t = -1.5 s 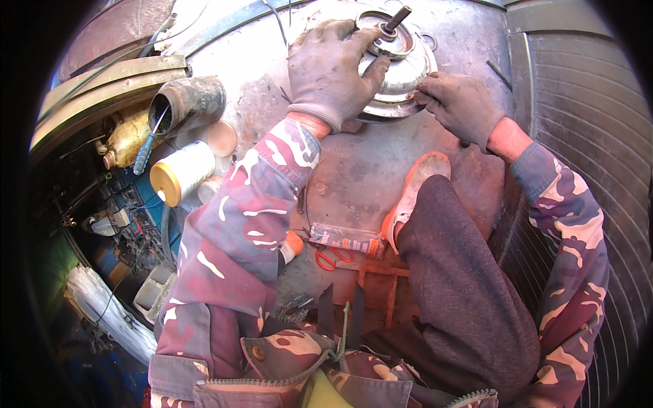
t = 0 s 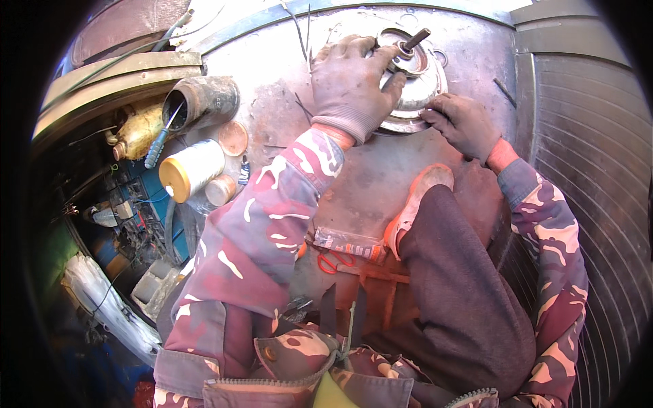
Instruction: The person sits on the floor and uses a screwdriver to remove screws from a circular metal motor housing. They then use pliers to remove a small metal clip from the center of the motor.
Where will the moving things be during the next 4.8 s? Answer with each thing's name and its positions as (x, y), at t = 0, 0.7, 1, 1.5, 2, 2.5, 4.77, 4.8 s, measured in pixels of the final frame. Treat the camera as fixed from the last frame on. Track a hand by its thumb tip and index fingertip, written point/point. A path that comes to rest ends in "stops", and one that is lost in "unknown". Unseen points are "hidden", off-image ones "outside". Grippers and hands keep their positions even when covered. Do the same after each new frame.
left hand: (398, 76)/(393, 52) (408, 81)/(402, 58) (406, 81)/(402, 57) (404, 83)/(401, 61) (406, 85)/(401, 58) (347, 35)/(314, 34) (350, 62)/(333, 56) (350, 63)/(337, 57)
right hand: (426, 115)/(428, 110) (423, 116)/(428, 118) (424, 117)/(430, 120) (420, 117)/(424, 120) (421, 113)/(427, 122) (424, 112)/(429, 115) (407, 130)/(412, 130) (407, 129)/(411, 131)

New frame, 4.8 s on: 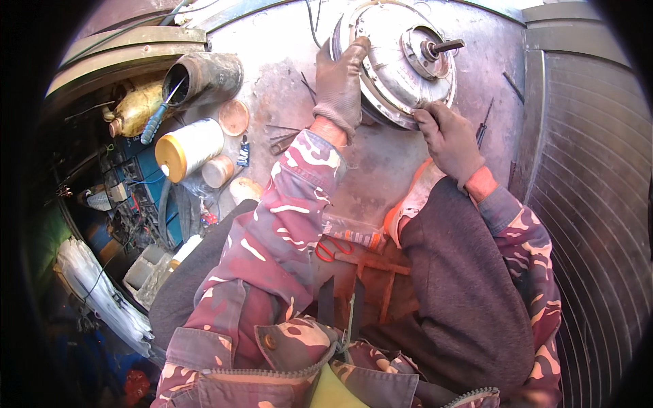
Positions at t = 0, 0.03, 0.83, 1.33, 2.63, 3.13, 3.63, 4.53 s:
left hand: (363, 41)/(344, 36) (363, 42)/(348, 37) (402, 71)/(368, 18) (430, 87)/(440, 41) (439, 93)/(446, 53) (433, 98)/(443, 55) (444, 97)/(451, 51) (349, 30)/(344, 31)
right hand: (417, 114)/(421, 115) (417, 113)/(420, 116) (412, 118)/(417, 125) (409, 118)/(413, 124) (412, 118)/(407, 121) (407, 126)/(412, 130) (445, 116)/(432, 125) (458, 125)/(446, 134)

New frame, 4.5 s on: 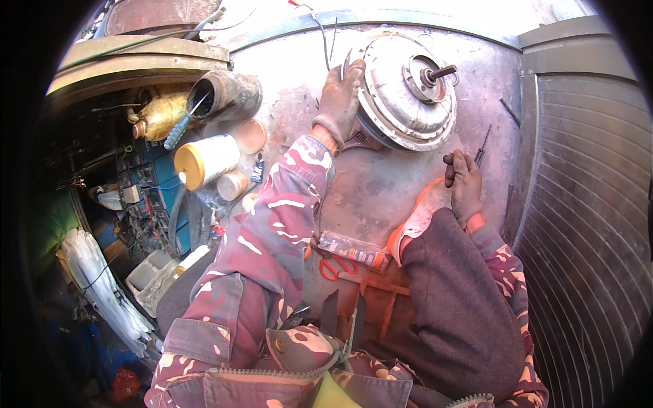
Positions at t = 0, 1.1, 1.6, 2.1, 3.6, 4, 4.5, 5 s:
round silver hub motor with axle and cable: (402, 91) (490, 115) (495, 130) (492, 134) (494, 134) (494, 136) (480, 128) (432, 102)
left hand: (360, 62)/(356, 62) (515, 154)/(509, 104) (499, 133)/(487, 95) (450, 98)/(436, 78) (485, 133)/(458, 97) (475, 106)/(463, 105) (456, 94)/(444, 98) (408, 76)/(405, 76)
right hand: (457, 151)/(446, 160) (529, 142)/(514, 138) (535, 152)/(520, 136) (539, 157)/(529, 149) (535, 142)/(528, 143) (539, 149)/(529, 146) (530, 146)/(516, 137) (484, 118)/(473, 111)

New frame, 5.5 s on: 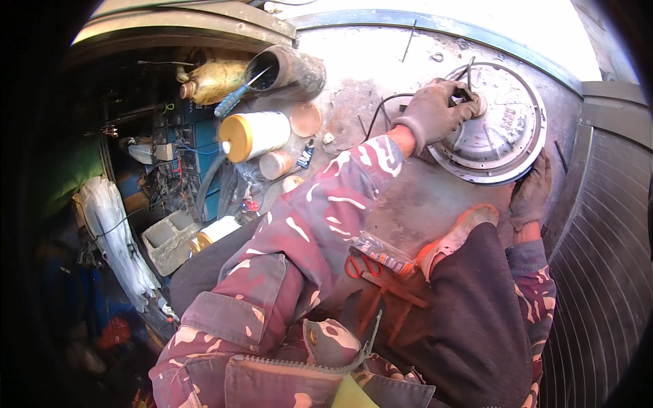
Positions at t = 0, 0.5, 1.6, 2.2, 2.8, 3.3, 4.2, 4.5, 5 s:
round silver hub motor with axle and cable: (488, 122) (484, 122) (488, 126) (502, 131) stops
left hand: (472, 105)/(459, 93) (335, 101)/(326, 95) (467, 105)/(475, 97) (504, 127)/(509, 119) (507, 136)/(516, 131) (505, 135)/(514, 129) (499, 145)/(513, 125) (495, 148)/(509, 133) (499, 144)/(511, 130)
right hand: (541, 152)/(532, 142) (536, 161)/(525, 155) (518, 143)/(505, 143) (517, 143)/(503, 145) (518, 142)/(504, 144) (517, 143)/(503, 145) (517, 143)/(503, 146) (515, 142)/(502, 144) (520, 144)/(508, 146)

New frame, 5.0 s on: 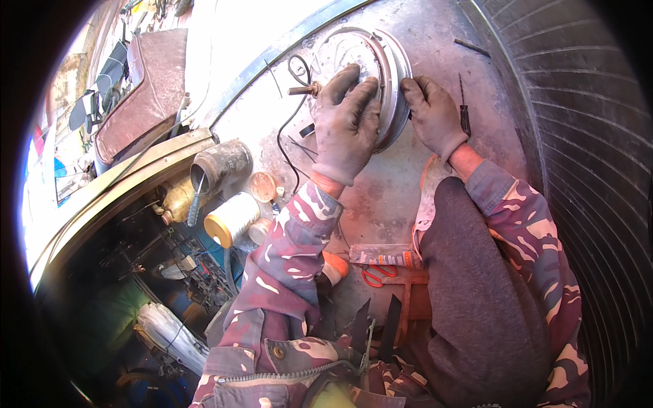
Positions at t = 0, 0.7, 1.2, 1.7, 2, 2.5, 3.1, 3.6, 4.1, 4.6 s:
small metal hex key: hidden hidden hidden (412, 98) (397, 107) (370, 122) (356, 93) stops
left hand: (372, 104)/(372, 82) (380, 110)/(380, 84) (378, 105)/(378, 81) (373, 110)/(369, 78) (386, 138)/(392, 116) (353, 126)/(351, 113) (342, 95)/(336, 95) stops
right hand: (403, 82)/(405, 90) (406, 81)/(410, 89) (408, 81)/(409, 87) (419, 108)/(410, 105) (393, 133)/(388, 130) (393, 126)/(398, 111) (374, 102)/(401, 92) (373, 106)/(401, 92) stops

